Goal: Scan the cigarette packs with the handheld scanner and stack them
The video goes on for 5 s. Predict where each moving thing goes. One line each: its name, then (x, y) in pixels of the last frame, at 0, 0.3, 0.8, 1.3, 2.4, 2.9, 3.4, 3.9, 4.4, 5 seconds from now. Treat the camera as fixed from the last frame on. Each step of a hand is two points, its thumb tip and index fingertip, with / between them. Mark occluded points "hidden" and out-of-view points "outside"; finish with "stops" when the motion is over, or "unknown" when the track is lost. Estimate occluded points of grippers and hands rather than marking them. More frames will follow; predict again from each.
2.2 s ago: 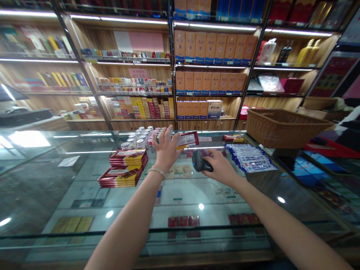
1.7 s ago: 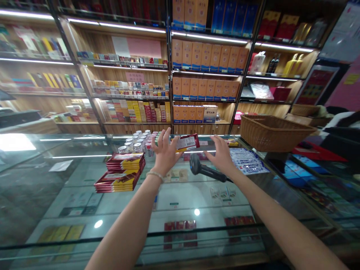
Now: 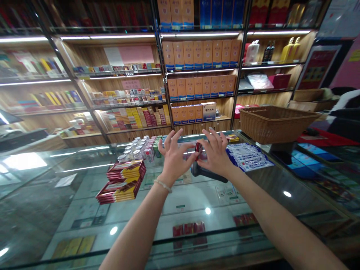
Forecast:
flat red and yellow pack: (198, 150) (197, 152) (197, 148) (199, 147) (154, 160) (119, 185) (118, 191) (118, 193) (115, 186) (115, 186)
left hand: (195, 152)/(192, 149) (194, 152)/(191, 155) (183, 145)/(184, 149) (187, 155)/(185, 137) (138, 172)/(139, 150) (104, 197)/(109, 176) (106, 207)/(111, 185) (103, 201)/(107, 190) (103, 201)/(106, 189) (118, 186)/(118, 165)
right hand: (198, 157)/(197, 143) (196, 158)/(195, 144) (204, 154)/(205, 139) (204, 154)/(206, 139) (163, 168)/(166, 148) (129, 193)/(135, 172) (128, 203)/(134, 181) (126, 200)/(131, 186) (129, 196)/(132, 184) (138, 188)/(136, 168)

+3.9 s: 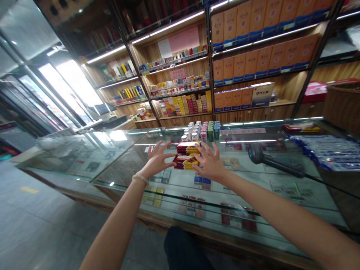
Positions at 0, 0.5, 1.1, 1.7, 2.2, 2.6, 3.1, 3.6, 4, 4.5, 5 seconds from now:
flat red and yellow pack: (301, 127) (301, 127) (301, 127) (301, 127) (301, 127) (301, 127) (301, 127) (301, 127) (301, 127) (301, 127) (300, 119)
left hand: (175, 162)/(176, 156) (175, 163)/(175, 155) (185, 154)/(184, 138) (212, 142)/(211, 129) (238, 126)/(235, 116) (242, 128)/(240, 122) (250, 124)/(247, 117) (285, 113)/(277, 103) (293, 115)/(283, 108) (289, 121)/(276, 118) (291, 124)/(280, 122)
right hand: (193, 165)/(194, 155) (194, 162)/(194, 154) (200, 158)/(198, 142) (236, 146)/(234, 133) (267, 132)/(265, 124) (276, 130)/(273, 125) (281, 125)/(279, 119) (315, 115)/(316, 108) (311, 119)/(314, 110) (307, 121)/(312, 116) (306, 123)/(314, 119)

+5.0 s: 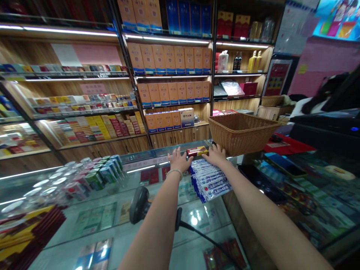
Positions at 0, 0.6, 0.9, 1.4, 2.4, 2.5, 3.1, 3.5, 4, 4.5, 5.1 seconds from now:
flat red and yellow pack: (197, 151) (197, 152) (197, 152) (191, 143) (134, 166) (133, 169) (135, 174) (131, 179) (128, 185) (115, 194) (120, 204)
left hand: (192, 157)/(187, 154) (191, 154)/(189, 159) (190, 156)/(189, 158) (184, 152)/(182, 153) (122, 179)/(124, 177) (120, 182)/(121, 181) (121, 188)/(123, 185) (129, 191)/(114, 169) (132, 197)/(124, 174) (130, 192)/(121, 174) (141, 202)/(133, 178)
right hand: (203, 154)/(209, 149) (205, 153)/(206, 154) (205, 154)/(207, 154) (202, 146)/(202, 145) (156, 169)/(159, 166) (155, 171)/(158, 169) (155, 175)/(156, 173) (153, 176)/(154, 177) (142, 185)/(145, 187) (126, 197)/(122, 198) (149, 198)/(147, 169)

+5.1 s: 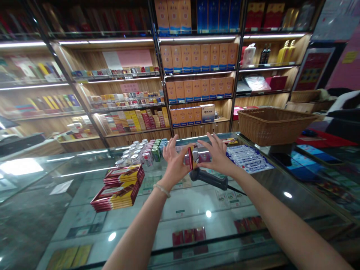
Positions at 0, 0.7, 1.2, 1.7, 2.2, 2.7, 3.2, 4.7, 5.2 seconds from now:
dark grey handheld barcode scanner: (208, 178) (208, 178) (208, 178) (208, 178) (208, 178) (202, 169) (202, 160) (201, 163) (202, 167)
flat red and yellow pack: (191, 158) (194, 153) (196, 152) (190, 148) (182, 149) (181, 149) (177, 149) stops
left hand: (199, 162)/(191, 147) (196, 164)/(182, 139) (189, 163)/(188, 144) (182, 157)/(180, 143) (176, 159)/(174, 145) (176, 158)/(172, 145) (174, 158)/(169, 145) stops
right hand: (200, 163)/(198, 143) (203, 159)/(203, 145) (205, 158)/(204, 143) (197, 164)/(202, 137) (196, 187)/(202, 162) (201, 180)/(200, 169) (199, 168)/(199, 164) (199, 170)/(200, 160) (203, 173)/(203, 163)

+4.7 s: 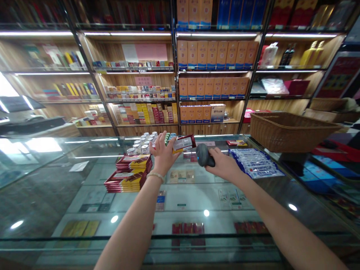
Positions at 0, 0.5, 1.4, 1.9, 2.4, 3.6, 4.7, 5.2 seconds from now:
dark grey handheld barcode scanner: (208, 159) (209, 163) (211, 164) (217, 171) stops
flat red and yellow pack: (184, 143) (185, 144) (186, 144) (189, 144) (204, 150) (211, 148) (207, 149) (204, 147)
left hand: (180, 152)/(176, 139) (180, 152)/(177, 139) (181, 153)/(178, 139) (184, 153)/(180, 139) (198, 160)/(195, 144) (200, 158)/(197, 139) (197, 146)/(197, 148) (192, 143)/(191, 144)
right hand: (206, 166)/(208, 156) (209, 170)/(209, 160) (209, 172)/(210, 160) (207, 164)/(211, 148) (210, 161)/(211, 140) (206, 160)/(211, 139) (206, 157)/(212, 139) (211, 154)/(215, 140)

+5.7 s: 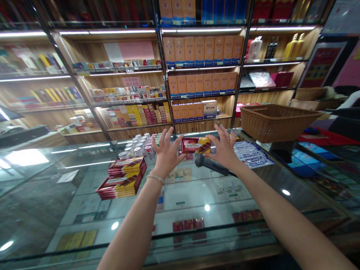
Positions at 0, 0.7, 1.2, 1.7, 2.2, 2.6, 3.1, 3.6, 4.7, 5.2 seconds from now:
flat red and yellow pack: (196, 146) (168, 152) (126, 175) (112, 185) stops
left hand: (186, 153)/(183, 136) (159, 162)/(155, 142) (123, 183)/(118, 163) (109, 197)/(110, 178) (110, 196)/(111, 180) (109, 195)/(109, 182) (109, 193)/(106, 178) (111, 190)/(106, 171) (191, 144)/(190, 136) (200, 151)/(200, 144)
right hand: (204, 152)/(206, 138) (179, 160)/(183, 142) (142, 178)/(150, 159) (127, 192)/(137, 175) (126, 192)/(136, 177) (128, 189)/(134, 180) (127, 191)/(134, 180) (124, 195)/(126, 173) (207, 144)/(207, 137) (211, 146)/(212, 140)

